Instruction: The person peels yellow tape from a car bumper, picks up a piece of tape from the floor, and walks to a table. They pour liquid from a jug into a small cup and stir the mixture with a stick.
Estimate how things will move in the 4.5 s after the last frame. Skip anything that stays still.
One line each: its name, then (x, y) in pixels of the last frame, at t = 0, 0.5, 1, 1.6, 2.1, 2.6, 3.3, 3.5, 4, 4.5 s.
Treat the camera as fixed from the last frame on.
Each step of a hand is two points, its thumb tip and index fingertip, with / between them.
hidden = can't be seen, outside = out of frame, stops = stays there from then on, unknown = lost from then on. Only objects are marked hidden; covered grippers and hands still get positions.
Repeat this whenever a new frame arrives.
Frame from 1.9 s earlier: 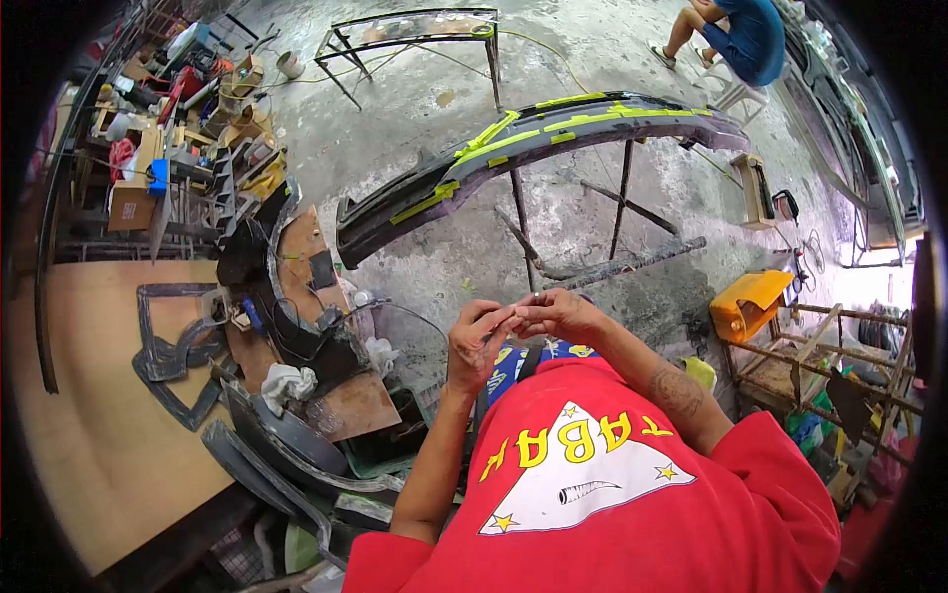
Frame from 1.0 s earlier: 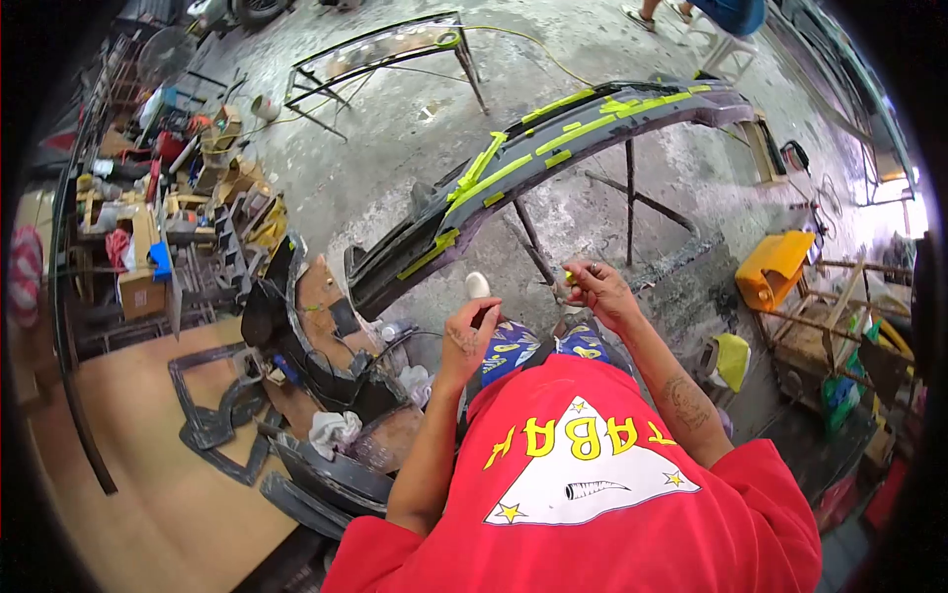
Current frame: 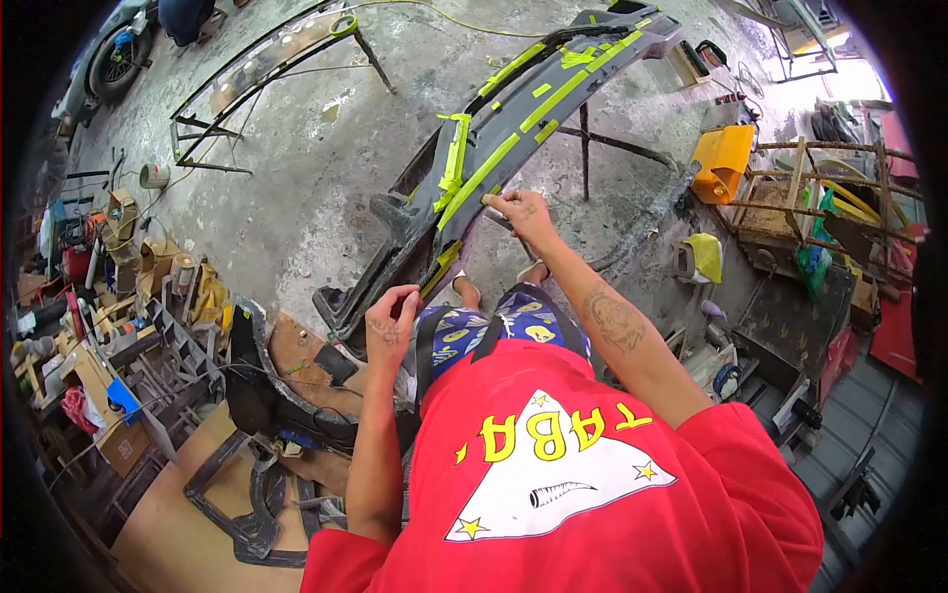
left hand: (414, 290)/(416, 286) (405, 291)/(407, 287) (407, 288)/(409, 281) (401, 288)/(403, 283) (395, 275)/(381, 256) (400, 268)/(393, 256) (390, 278)/(379, 257) stops

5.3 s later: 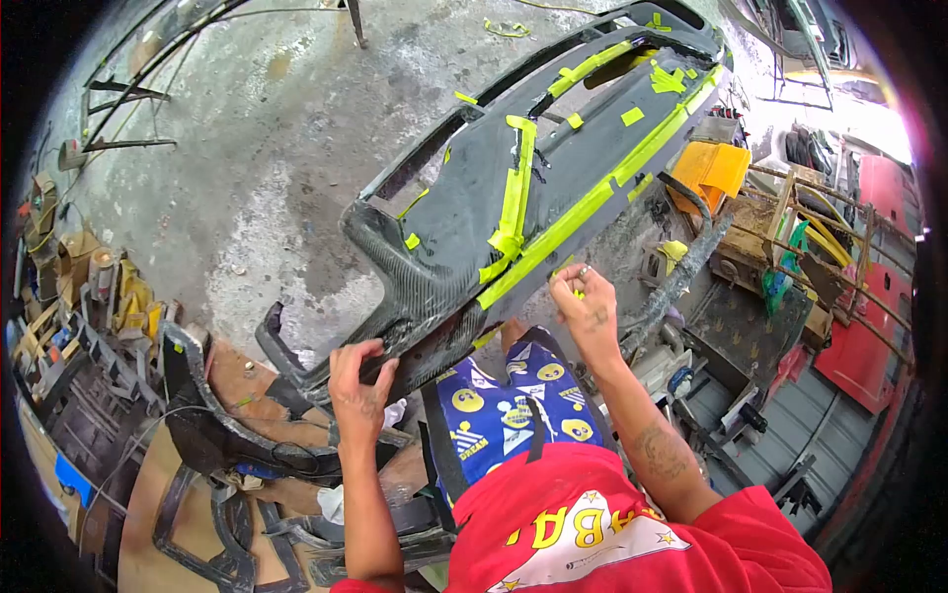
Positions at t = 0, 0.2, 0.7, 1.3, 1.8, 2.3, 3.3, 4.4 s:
crumpled wad of yellow tape: (578, 294) (580, 296) (576, 294) (572, 291) (574, 292) (572, 289) (564, 284) (561, 284)
left hand: (391, 361)/(378, 343) (392, 358)/(376, 341) (394, 355)/(377, 338) (393, 354)/(378, 340) (396, 357)/(380, 340) (399, 345)/(388, 338) (496, 298)/(511, 269) (449, 345)/(436, 325)
right hand: (556, 279)/(556, 284) (555, 278)/(556, 282) (551, 277)/(562, 285) (550, 279)/(560, 284) (555, 280)/(561, 280) (549, 278)/(556, 279) (535, 278)/(538, 269) (535, 277)/(536, 271)

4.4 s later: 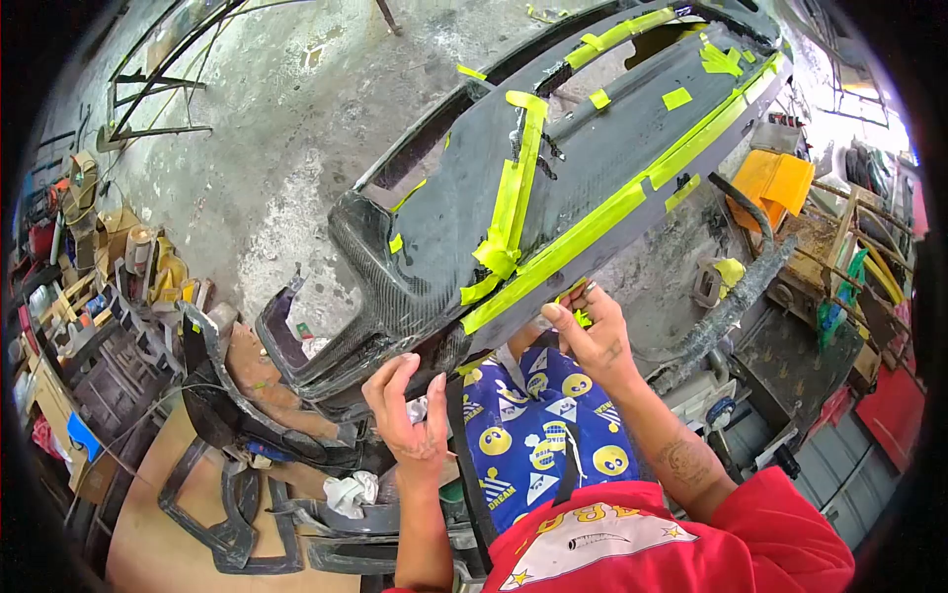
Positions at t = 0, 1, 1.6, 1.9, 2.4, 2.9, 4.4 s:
crumpled wad of yellow tape: (581, 317) (581, 322) (600, 329) (600, 327) (602, 331) (589, 328) (613, 324)
short yellow tape strip: (570, 289) (570, 289) (570, 289) (570, 289) (570, 289) (563, 286) (607, 320)
left hand: (434, 378)/(414, 356) (456, 393)/(429, 371) (445, 394)/(422, 374) (440, 394)/(424, 374) (437, 394)/(426, 374) (433, 394)/(426, 374) (447, 392)/(435, 376)
right hand: (547, 307)/(551, 297) (543, 308)/(548, 308) (550, 321)/(569, 307) (545, 316)/(564, 301) (554, 316)/(565, 304) (553, 304)/(562, 304) (620, 316)/(630, 310)

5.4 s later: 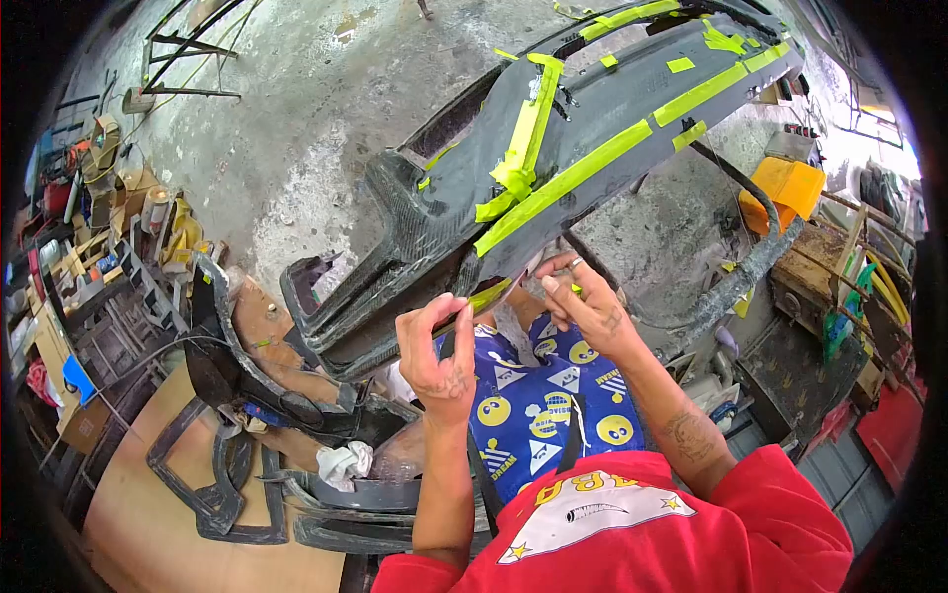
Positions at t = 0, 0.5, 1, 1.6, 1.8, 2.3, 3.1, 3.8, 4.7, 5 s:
crumpled wad of yellow tape: (576, 289) (551, 292) (555, 297) (568, 260) (571, 260) (558, 319) (527, 371) (505, 382) (490, 386) (490, 381)
short yellow tape strip: (487, 294) (491, 294) (487, 296) (498, 289) (512, 308) (485, 342) (500, 364) (478, 382) hidden hidden
left hand: (467, 309)/(451, 295) (474, 316)/(465, 313) (489, 334)/(468, 326) (483, 307)/(478, 302) (493, 323)/(492, 322) (471, 351)/(455, 342) (505, 373)/(485, 358) (473, 384)/(462, 375) (484, 389)/(476, 381) (491, 391)/(481, 375)
right hand: (548, 278)/(542, 282) (515, 296)/(517, 292) (516, 301)/(520, 291) (532, 243)/(536, 256) (536, 242)/(542, 256) (539, 307)/(533, 297) (521, 373)/(509, 343) (491, 378)/(492, 370) (506, 366)/(496, 331) (509, 363)/(486, 333)

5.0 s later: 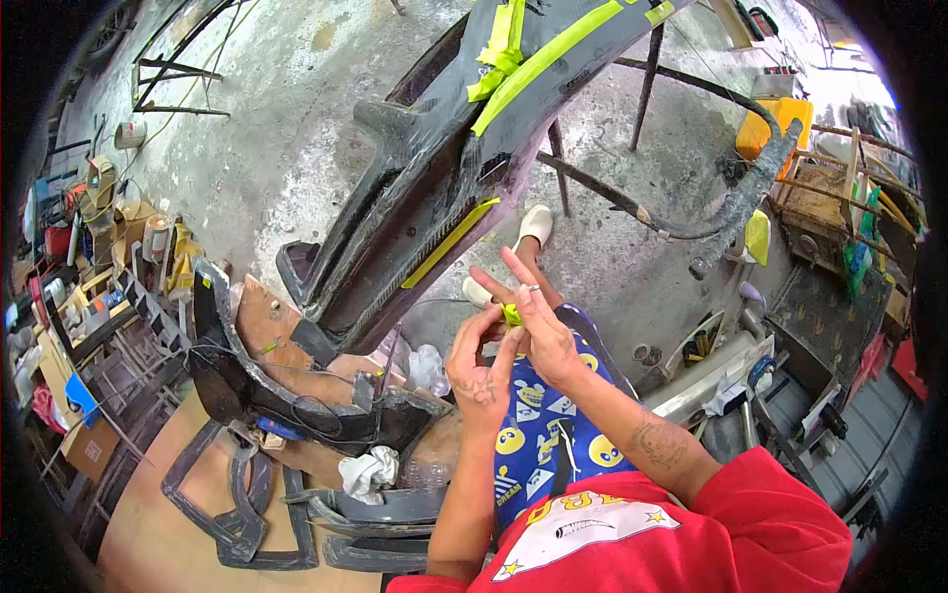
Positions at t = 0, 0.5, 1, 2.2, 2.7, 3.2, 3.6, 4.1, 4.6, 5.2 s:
crumpled wad of yellow tape: (511, 313) (503, 313) (491, 315) (475, 317) (476, 317) (477, 315) (475, 314) (475, 315) (478, 313) (483, 307)
left hand: (514, 326)/(499, 306) (507, 324)/(498, 311) (492, 320)/(479, 316) (477, 323)/(462, 319) (479, 323)/(464, 318) (477, 321)/(465, 315) (476, 320)/(463, 314) (476, 319)/(463, 315) (479, 319)/(465, 314) (486, 314)/(467, 298)
right hand: (530, 283)/(499, 261) (508, 303)/(506, 277) (508, 311)/(501, 301) (510, 218)/(508, 208) (520, 185)/(519, 170) (499, 194)/(525, 180) (499, 192)/(524, 180) (495, 204)/(519, 176) (501, 187)/(508, 164) (543, 207)/(530, 199)

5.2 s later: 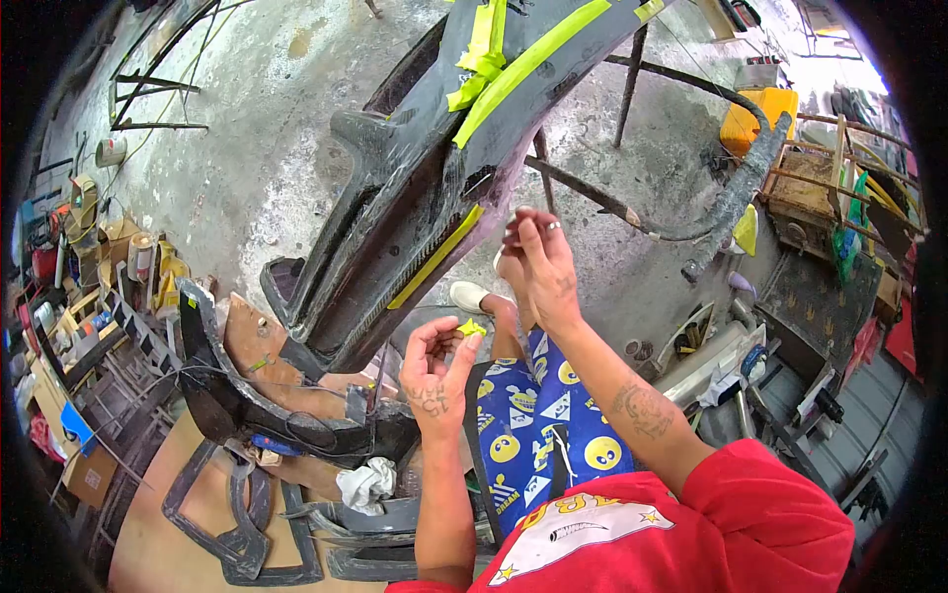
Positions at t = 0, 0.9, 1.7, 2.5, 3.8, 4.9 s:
crumpled wad of yellow tape: (470, 328) (495, 312) (444, 345) (524, 325) hidden hidden
left hand: (473, 335)/(453, 319) (498, 322)/(474, 298) (442, 357)/(433, 346) (432, 385)/(420, 357) (651, 539)/(648, 515) (572, 591)/(568, 560)
right hand: (527, 221)/(514, 211) (481, 207)/(482, 175) (454, 345)/(449, 338) (534, 323)/(515, 289) (748, 36)/(751, 38) (715, 16)/(727, 30)

